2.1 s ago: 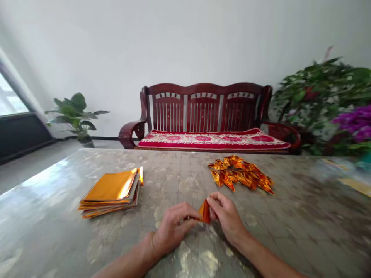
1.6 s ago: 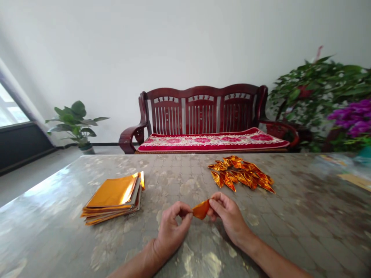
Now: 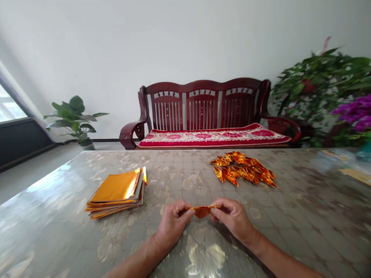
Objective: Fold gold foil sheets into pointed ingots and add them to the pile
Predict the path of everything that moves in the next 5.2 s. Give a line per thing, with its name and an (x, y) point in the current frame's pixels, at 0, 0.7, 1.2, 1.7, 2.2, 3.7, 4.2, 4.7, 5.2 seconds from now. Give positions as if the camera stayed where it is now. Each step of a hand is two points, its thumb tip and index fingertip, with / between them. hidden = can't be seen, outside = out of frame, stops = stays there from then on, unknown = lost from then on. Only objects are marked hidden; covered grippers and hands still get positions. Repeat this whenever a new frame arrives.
left hand: (193, 209)/(194, 214) (196, 208)/(199, 215) (191, 201)/(195, 204) (189, 207)/(193, 212) (192, 211)/(193, 214) (192, 216)/(199, 217) (194, 216)/(199, 217) (197, 217)/(199, 222) (199, 216)/(200, 221)
right hand: (210, 208)/(209, 213) (208, 210)/(206, 215) (210, 209)/(203, 205) (210, 214)/(204, 212) (209, 214)/(209, 218) (208, 216)/(199, 219) (205, 216)/(197, 217) (204, 215)/(200, 220) (205, 214)/(201, 218)

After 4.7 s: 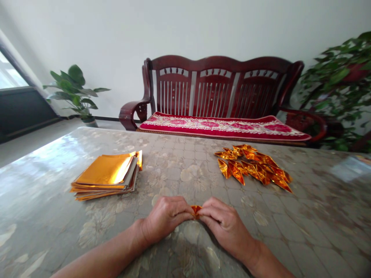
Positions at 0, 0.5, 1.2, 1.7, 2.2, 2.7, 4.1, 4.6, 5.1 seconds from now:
left hand: (193, 214)/(194, 219) (195, 214)/(196, 219) (195, 214)/(190, 223) (194, 207)/(195, 210) (196, 210)/(196, 214) (198, 213)/(198, 220) (187, 212)/(194, 218) (188, 213)/(191, 217) (187, 211)/(188, 217)
right hand: (201, 215)/(196, 218) (203, 213)/(197, 217) (202, 214)/(198, 222) (203, 211)/(196, 212) (203, 214)/(194, 213) (201, 217)/(195, 220) (204, 220)/(194, 218) (204, 219)/(202, 221) (206, 218)/(204, 220)

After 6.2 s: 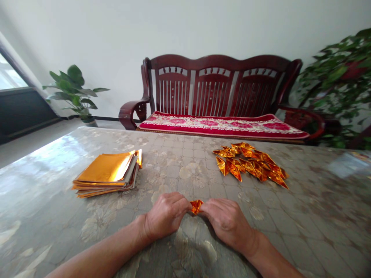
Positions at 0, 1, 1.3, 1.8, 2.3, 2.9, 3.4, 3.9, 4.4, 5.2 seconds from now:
left hand: (187, 206)/(190, 212) (185, 201)/(186, 200) (186, 201)/(187, 204) (186, 203)/(187, 207) (186, 205)/(191, 209) (189, 207)/(191, 212) (191, 209)/(196, 212) (193, 209)/(195, 215) (194, 206)/(195, 211) (192, 209)/(197, 211)
right hand: (205, 210)/(200, 213) (208, 205)/(197, 200) (209, 206)/(199, 199) (207, 206)/(202, 207) (205, 206)/(202, 207) (200, 209)/(198, 209) (197, 212)/(193, 211) (198, 209)/(193, 211) (200, 207)/(195, 209) (202, 205)/(197, 205)

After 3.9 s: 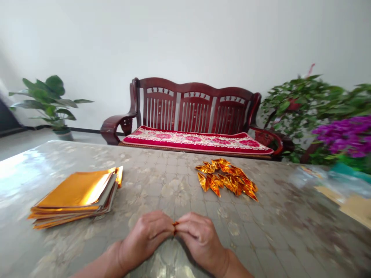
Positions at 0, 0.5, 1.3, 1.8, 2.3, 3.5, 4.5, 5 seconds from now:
folded gold foil ingot: (175, 228) (175, 226) (177, 228) (178, 231) (179, 230) (175, 220) (175, 224) (174, 228)
left hand: (172, 231)/(174, 238) (173, 227)/(175, 233) (171, 230)/(176, 232) (173, 235)/(177, 237) (174, 235)/(179, 237) (169, 220)/(171, 223) (173, 225)/(174, 228) (171, 225)/(175, 230)
right hand: (178, 230)/(172, 233) (180, 228)/(174, 230) (181, 226)/(176, 225) (184, 226)/(178, 231) (185, 224)/(184, 232) (185, 232)/(174, 224) (179, 229)/(173, 228) (180, 229)/(173, 231)

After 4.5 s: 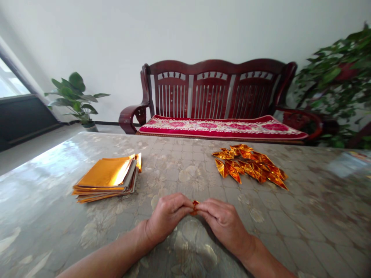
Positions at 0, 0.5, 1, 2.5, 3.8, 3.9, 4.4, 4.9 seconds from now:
left hand: (192, 207)/(194, 210) (190, 207)/(195, 211) (192, 206)/(195, 210) (187, 204)/(193, 210) (184, 200)/(188, 203) (185, 200)/(189, 203) (189, 203)/(196, 203) (188, 203)/(195, 203)
right hand: (199, 211)/(193, 209) (199, 211)/(193, 212) (198, 209)/(194, 213) (203, 209)/(195, 208) (209, 205)/(199, 203) (209, 205)/(199, 205) (207, 206)/(199, 209) (207, 209)/(198, 208)

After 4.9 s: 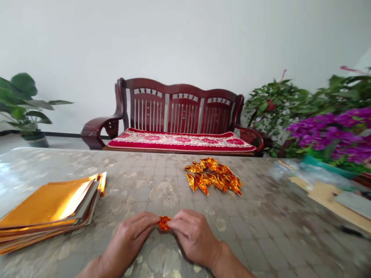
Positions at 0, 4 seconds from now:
folded gold foil ingot: (164, 223) (247, 191)
left hand: (156, 225)/(163, 223) (158, 234)/(162, 235)
right hand: (175, 227)/(166, 228) (250, 194)/(245, 190)

